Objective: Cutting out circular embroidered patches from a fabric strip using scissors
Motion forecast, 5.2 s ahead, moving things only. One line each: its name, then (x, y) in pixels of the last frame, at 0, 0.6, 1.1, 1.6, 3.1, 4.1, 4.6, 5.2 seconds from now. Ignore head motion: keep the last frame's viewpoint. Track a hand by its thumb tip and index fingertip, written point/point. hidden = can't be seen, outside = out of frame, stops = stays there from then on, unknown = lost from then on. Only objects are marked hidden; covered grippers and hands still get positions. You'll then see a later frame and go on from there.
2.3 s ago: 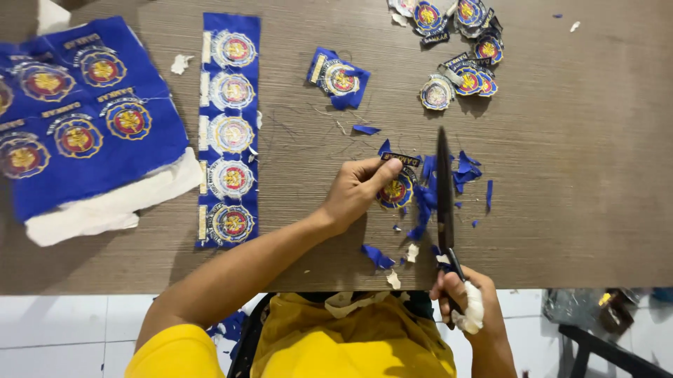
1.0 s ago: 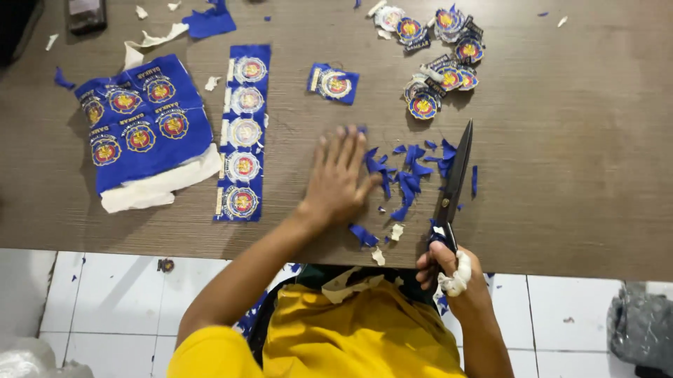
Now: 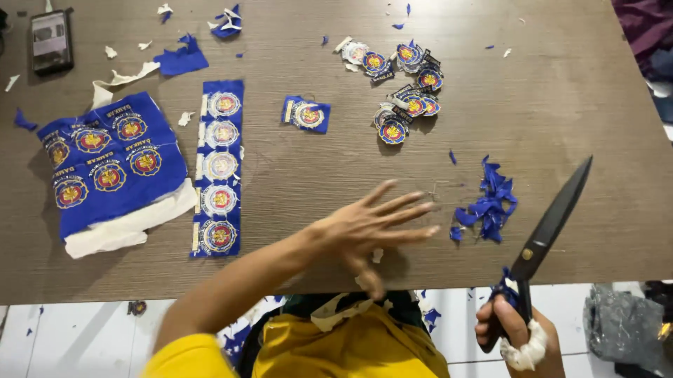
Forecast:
large black scissors: (529, 257) (485, 220) (458, 232) (406, 239) (391, 98) (423, 94) (360, 140) (412, 247)
blue fabric square with one embroidered emblem: (306, 114) (306, 114) (305, 111) (321, 108) (325, 130) (320, 104) (266, 71) (390, 167)
left hand: (373, 303)/(434, 233) (480, 218)/(500, 194) (334, 138)/(312, 106) (320, 117)/(312, 106) (327, 123)/(314, 106) (327, 117)/(324, 111) (265, 90)/(250, 76) (370, 175)/(373, 159)
right hand: (499, 299)/(486, 312) (466, 271)/(462, 276) (441, 278)/(437, 287) (404, 289)/(404, 292) (384, 133)/(373, 140) (398, 135)/(389, 145) (384, 174)/(382, 186) (429, 284)/(410, 304)

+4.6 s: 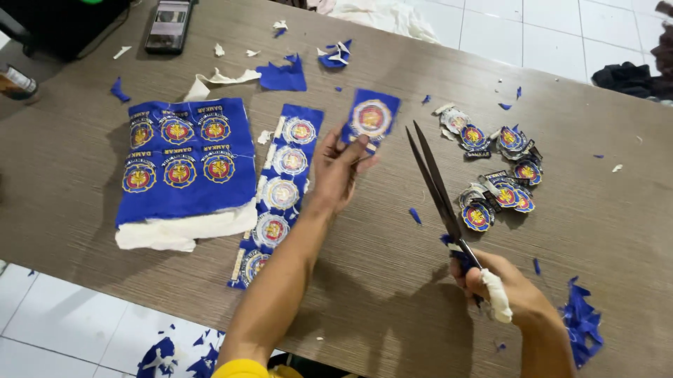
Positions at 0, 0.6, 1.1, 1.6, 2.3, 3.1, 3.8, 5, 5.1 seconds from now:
large black scissors: (450, 223) (476, 362) (453, 365) (451, 362) (451, 361) outside outside outside outside
blue fabric square with one embroidered emblem: (370, 119) (472, 262) (458, 291) (455, 300) (453, 297) (458, 290) (463, 294) (468, 301) (467, 302)
left hand: (368, 142)/(356, 121) (453, 267)/(456, 246) (444, 301)/(440, 276) (442, 309)/(438, 280) (441, 307)/(436, 278) (447, 302)/(452, 286) (450, 306)/(452, 296) (445, 319)/(451, 281) (446, 320)/(450, 282)
right hand: (474, 275)/(456, 278) outside outside outside outside outside outside outside outside

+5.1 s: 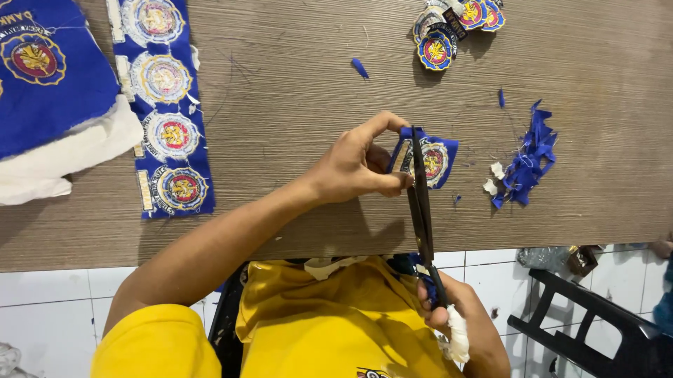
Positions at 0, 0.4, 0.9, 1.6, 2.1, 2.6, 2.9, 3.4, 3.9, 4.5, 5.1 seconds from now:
large black scissors: (424, 236) (427, 239) (429, 237) (429, 236) (429, 230) (425, 227) (428, 229) (425, 226) stops
blue fabric square with one embroidered emblem: (428, 160) (431, 169) (435, 169) (433, 166) (431, 155) (429, 149) (422, 157) (418, 161) (415, 163) (414, 164) (407, 182)
left hand: (407, 186)/(407, 142) (408, 189)/(422, 153) (411, 184)/(427, 148) (413, 184)/(389, 143) (417, 180)/(394, 147) (412, 168)/(405, 163) (419, 185)/(411, 171) (421, 191)/(420, 181) (419, 191)/(417, 185) stops
right hand: (444, 313)/(421, 301) (456, 323)/(426, 304) (455, 320)/(425, 301) (444, 316)/(431, 303) (421, 297)/(424, 296) (418, 300)/(419, 292) (452, 318)/(416, 301) (437, 318)/(404, 291) (433, 311)/(406, 288) (431, 305)/(415, 290) (429, 295)/(409, 285)

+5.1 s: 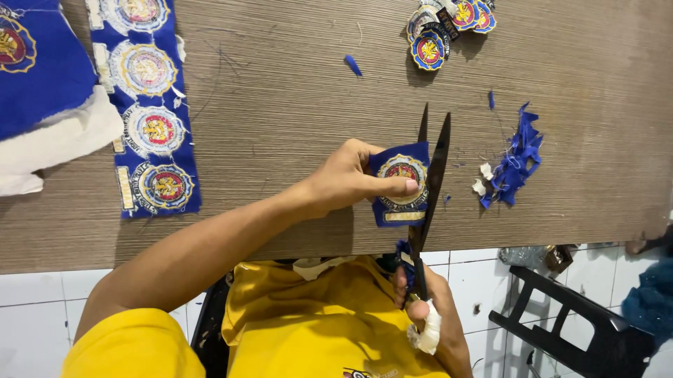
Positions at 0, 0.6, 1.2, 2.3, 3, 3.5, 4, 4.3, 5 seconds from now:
large black scissors: (421, 224) (422, 224) (425, 226) (422, 231) (421, 233) (422, 229) (419, 228) (424, 227) (430, 241)
left hand: (413, 188)/(411, 187) (415, 190)/(413, 189) (418, 191)/(415, 193) (416, 187)/(410, 191) (414, 192)/(403, 197) (418, 191)/(415, 198) (417, 192)/(420, 199) (414, 189)/(412, 182) (413, 201)/(404, 199)
right hand: (423, 297)/(401, 286) (424, 308)/(401, 289) (423, 306)/(400, 290) (441, 317)/(403, 292) (448, 318)/(407, 305) (428, 312)/(401, 294) (402, 293)/(397, 284) (421, 303)/(399, 286) (462, 330)/(426, 306)

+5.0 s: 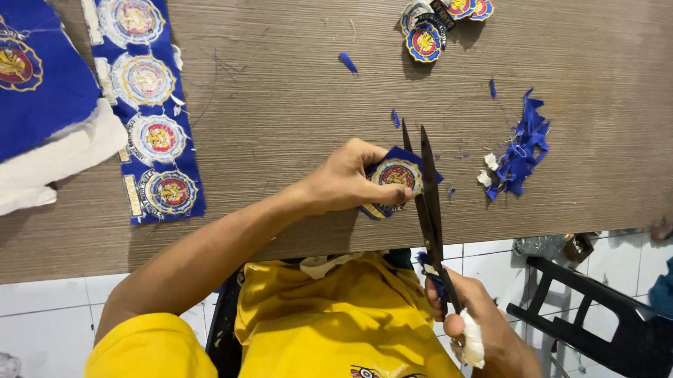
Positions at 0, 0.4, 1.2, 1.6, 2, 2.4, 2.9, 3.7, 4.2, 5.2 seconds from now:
large black scissors: (432, 234) (429, 232) (425, 227) (426, 226) (427, 227) (425, 236) (423, 235) (422, 227) (418, 234) (420, 223)
blue fabric square with one embroidered emblem: (397, 182) (394, 182) (393, 186) (396, 188) (396, 186) (387, 190) (380, 190) (386, 190) (372, 195) (386, 197)
left hand: (410, 195)/(402, 193) (407, 196)/(405, 192) (409, 186)/(399, 197) (412, 186)/(409, 196) (412, 187)/(403, 196) (401, 201)/(389, 202) (390, 198)/(384, 200) (403, 191)/(397, 196) (386, 200)/(368, 201) (406, 184)/(397, 202)
right hand: (465, 323)/(432, 301) (458, 322)/(433, 300) (444, 311)/(420, 292) (434, 308)/(413, 289) (434, 311)/(417, 291) (446, 322)/(430, 304) (432, 312)/(434, 302) (435, 306)/(420, 292) (435, 316)/(427, 301) (424, 299)/(412, 284)

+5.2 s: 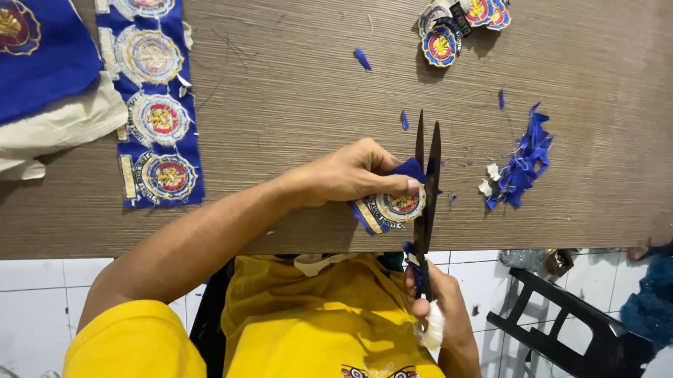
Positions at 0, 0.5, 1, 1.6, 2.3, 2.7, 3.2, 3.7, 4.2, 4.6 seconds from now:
large black scissors: (423, 227) (422, 223) (443, 217) (420, 235) (425, 220) (424, 219) (427, 216) (426, 219) (423, 223) (423, 216)
blue fabric square with one embroidered emblem: (394, 198) (396, 199) (410, 158) (403, 124) (405, 144) (404, 144) (403, 161) (403, 150) (395, 150) (397, 163)
left hand: (416, 187)/(405, 204) (416, 186)/(412, 203) (414, 178)/(410, 150) (408, 135)/(405, 122) (414, 170)/(407, 150) (411, 170)/(411, 150) (419, 171)/(410, 167) (419, 169)/(410, 166) (402, 165)/(397, 163) (413, 171)/(405, 169)
right hand: (423, 303)/(409, 287) (423, 305)/(403, 283) (439, 292)/(417, 280) (432, 313)/(405, 290) (423, 289)/(412, 284) (417, 280)/(414, 285) (435, 299)/(411, 279) (417, 277)/(419, 288) (416, 286)/(419, 290) (432, 297)/(409, 280)

